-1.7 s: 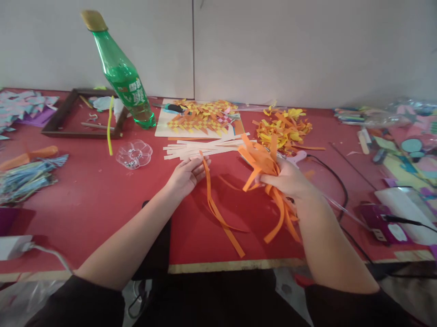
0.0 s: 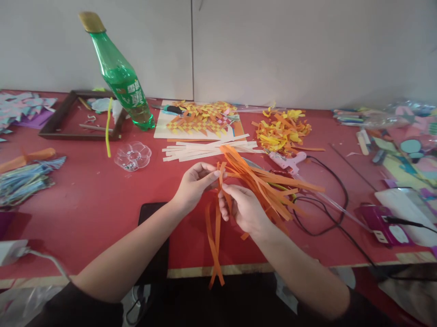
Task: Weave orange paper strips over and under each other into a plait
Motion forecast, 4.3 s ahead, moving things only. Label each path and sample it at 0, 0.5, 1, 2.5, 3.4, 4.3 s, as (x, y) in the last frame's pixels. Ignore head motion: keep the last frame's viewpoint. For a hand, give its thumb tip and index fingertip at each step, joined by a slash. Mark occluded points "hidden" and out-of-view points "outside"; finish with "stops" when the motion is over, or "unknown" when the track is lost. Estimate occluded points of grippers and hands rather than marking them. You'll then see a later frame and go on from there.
small bunch of orange paper strips: (217, 220) (217, 220) (215, 216) (209, 214) (208, 218) (212, 221)
single orange paper strip: hidden hidden (230, 196) (219, 198) (234, 215) hidden
left hand: (220, 171)/(213, 172) (222, 175)/(218, 173) (223, 176)/(218, 175) (209, 163)/(201, 169) (211, 164)/(204, 170) (218, 169)/(210, 174)
right hand: (222, 182)/(221, 195) (220, 183)/(220, 197) (226, 177)/(229, 177) (221, 196)/(219, 197) (229, 172)/(234, 170) (214, 176)/(216, 174)

